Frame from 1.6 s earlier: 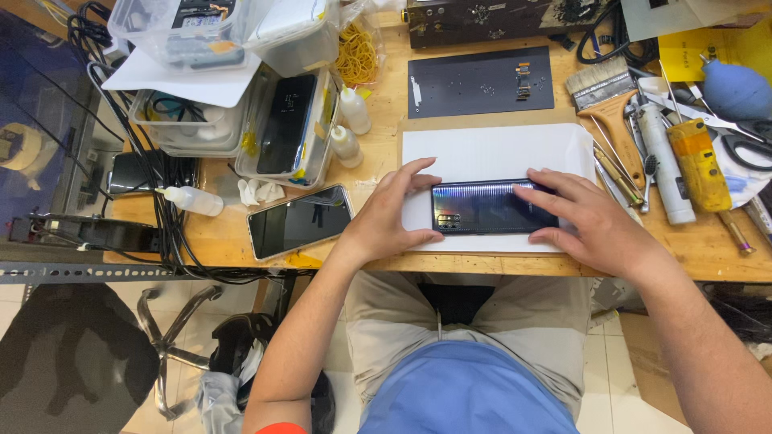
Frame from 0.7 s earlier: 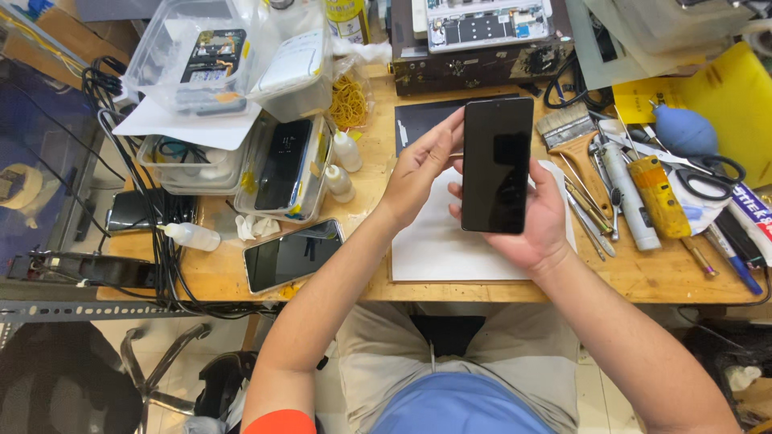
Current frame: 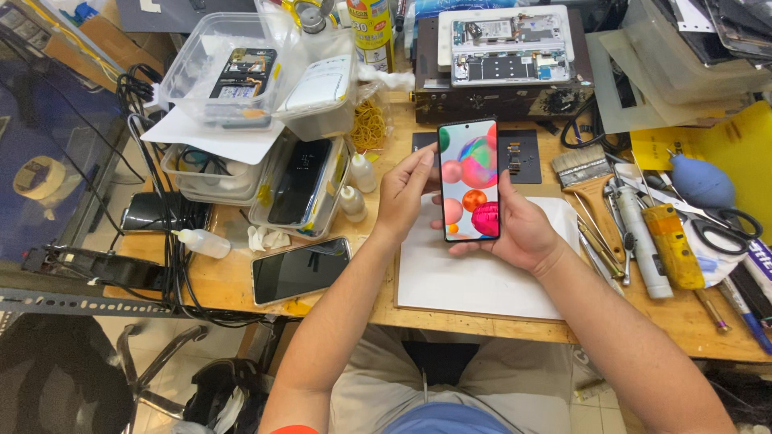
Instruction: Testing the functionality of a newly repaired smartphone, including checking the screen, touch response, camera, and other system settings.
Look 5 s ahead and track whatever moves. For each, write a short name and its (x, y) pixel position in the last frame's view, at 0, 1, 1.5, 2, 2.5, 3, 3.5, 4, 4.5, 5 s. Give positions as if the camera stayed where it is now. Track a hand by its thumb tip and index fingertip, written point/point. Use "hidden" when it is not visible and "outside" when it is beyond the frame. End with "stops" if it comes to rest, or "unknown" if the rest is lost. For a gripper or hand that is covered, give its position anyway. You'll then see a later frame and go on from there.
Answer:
dark blue smartphone: (469, 180) (473, 170) (476, 167) (477, 167) (476, 167) (481, 167) (484, 172) (487, 173) stops
left hand: (430, 163)/(442, 147) (426, 159)/(441, 137) (448, 179)/(441, 139) (444, 176)/(441, 140) (451, 181)/(444, 141) (466, 202)/(448, 140) (452, 178)/(453, 144) (452, 178)/(457, 145) (478, 213)/(464, 148) (505, 225)/(462, 144)
right hand: (500, 176)/(454, 183) (469, 230)/(470, 174) (475, 233)/(474, 173) (471, 219)/(476, 174) (471, 221)/(476, 180) (534, 169)/(479, 177) (518, 173)/(477, 184) (479, 202)/(481, 184) (534, 169)/(483, 176) (538, 169)/(487, 173)

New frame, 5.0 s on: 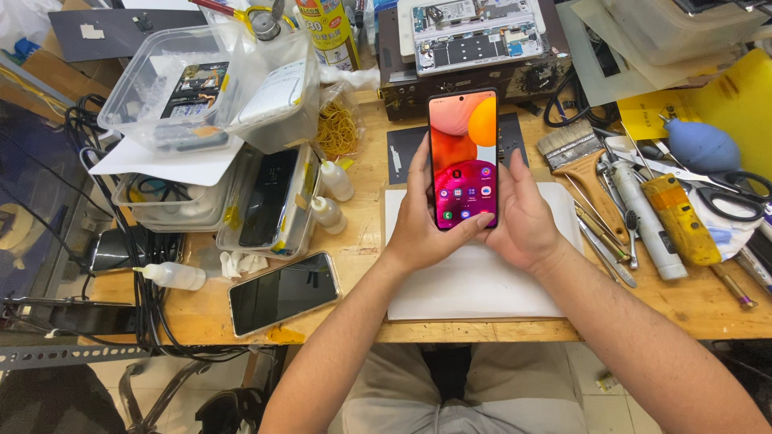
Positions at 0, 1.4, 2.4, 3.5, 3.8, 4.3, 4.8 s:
left hand: (487, 222)/(429, 138) (428, 184)/(428, 151) (425, 190)/(427, 154) (481, 233)/(442, 137) (483, 240)/(444, 142) (474, 242)/(436, 145) (469, 233)/(439, 144)
right hand: (517, 155)/(463, 166) (501, 162)/(455, 163) (507, 168)/(462, 161) (514, 157)/(475, 149) (510, 156)/(471, 147) (502, 152)/(461, 156) (512, 145)/(469, 148)

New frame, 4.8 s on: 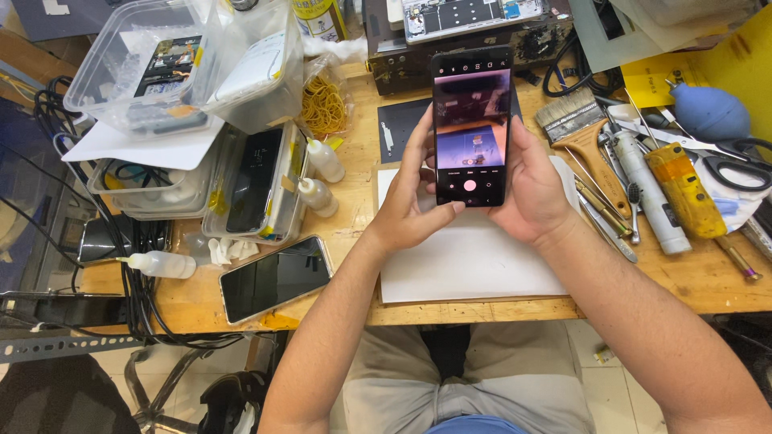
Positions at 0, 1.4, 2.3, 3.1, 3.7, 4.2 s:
dark blue smartphone: (472, 128) (484, 117) (443, 155) (471, 127) (457, 137) (449, 144)
left hand: (465, 210)/(431, 115) (410, 161)/(427, 143) (472, 190)/(439, 113) (472, 256)/(449, 239) (461, 222)/(466, 178) (423, 205)/(423, 169)
right hand: (509, 113)/(462, 118) (520, 118)/(469, 115) (483, 144)/(439, 147) (517, 121)/(472, 118) (504, 122)/(458, 135) (484, 135)/(433, 157)

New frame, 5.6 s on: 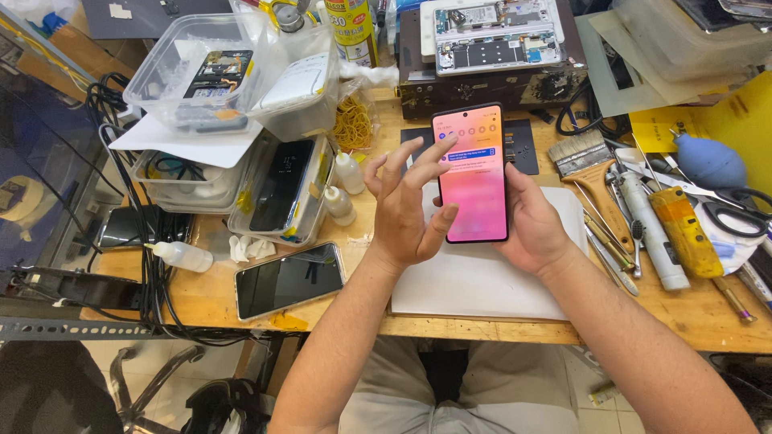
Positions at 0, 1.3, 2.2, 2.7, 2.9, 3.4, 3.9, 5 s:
dark blue smartphone: (470, 174) (489, 162) stops
left hand: (456, 212)/(447, 176) (464, 239)/(468, 220) (430, 224)/(446, 203) (433, 222)/(447, 213) (432, 221)/(447, 216) (435, 225)/(444, 228) (442, 226)/(449, 226) (446, 232)/(435, 239)
right hand: (504, 171)/(464, 162) (528, 160)/(490, 148) (522, 158)/(483, 148) (523, 158)/(483, 146) (524, 158)/(487, 147) (524, 159)/(487, 147) (527, 164)/(494, 152) (531, 158)/(491, 152)

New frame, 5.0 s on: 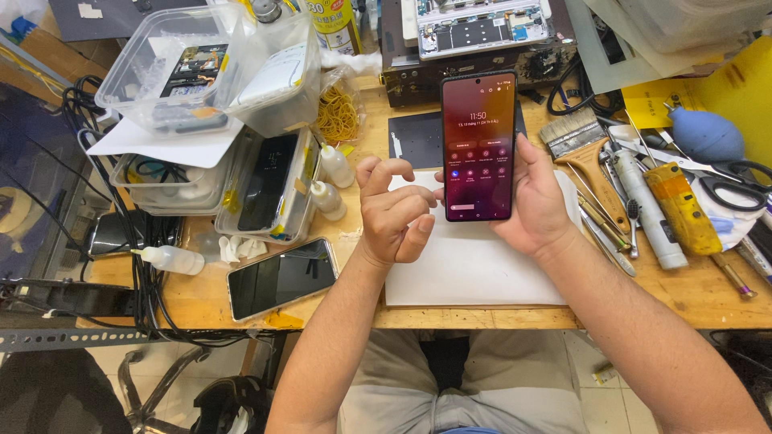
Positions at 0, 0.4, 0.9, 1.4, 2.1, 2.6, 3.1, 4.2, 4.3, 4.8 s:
left hand: (432, 221)/(423, 229) (470, 261)/(436, 251) (501, 269)/(467, 254) (456, 243)/(438, 245) (494, 274)/(462, 256) (453, 245)/(431, 242) (437, 236)/(425, 239) (429, 192)/(429, 208) (429, 191)/(427, 204) (430, 189)/(427, 198)
right hand: (518, 139)/(477, 135) (527, 139)/(486, 137) (530, 141)/(482, 140) (531, 141)/(485, 150) (528, 142)/(481, 146) (528, 136)/(485, 149) (531, 137)/(479, 149) (513, 141)/(469, 139) stops

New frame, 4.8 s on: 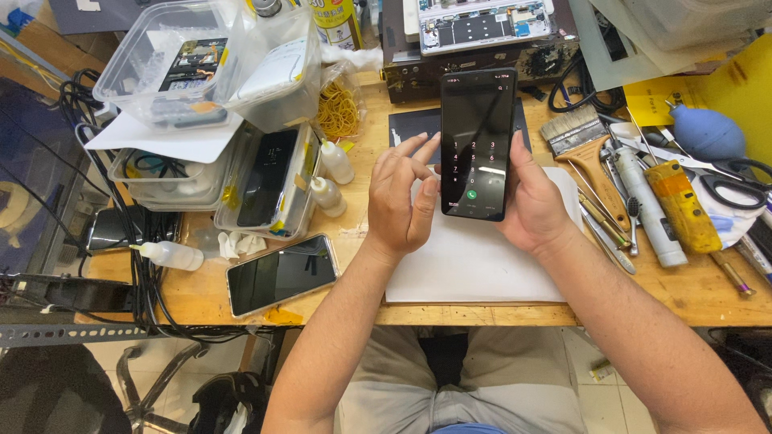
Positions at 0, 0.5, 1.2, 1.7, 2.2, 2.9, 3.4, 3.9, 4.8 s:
dark blue smartphone: (476, 146) (483, 144) (485, 141) (484, 139) (483, 140) (481, 144) (485, 144) (492, 136) (491, 137)
left hand: (431, 184)/(429, 194) (431, 194)/(436, 200) (428, 194)/(438, 190) (494, 267)/(467, 245) (450, 232)/(437, 234) (443, 223)/(433, 231) (444, 224)/(435, 231) (475, 244)/(447, 246) (454, 227)/(438, 232)
right hand: (513, 140)/(468, 136) (527, 141)/(470, 132) (528, 131)/(474, 130) (530, 135)/(472, 139) (527, 137)/(470, 137) (530, 141)/(474, 137) (526, 142)/(481, 135) (528, 135)/(490, 127) (533, 129)/(491, 132)

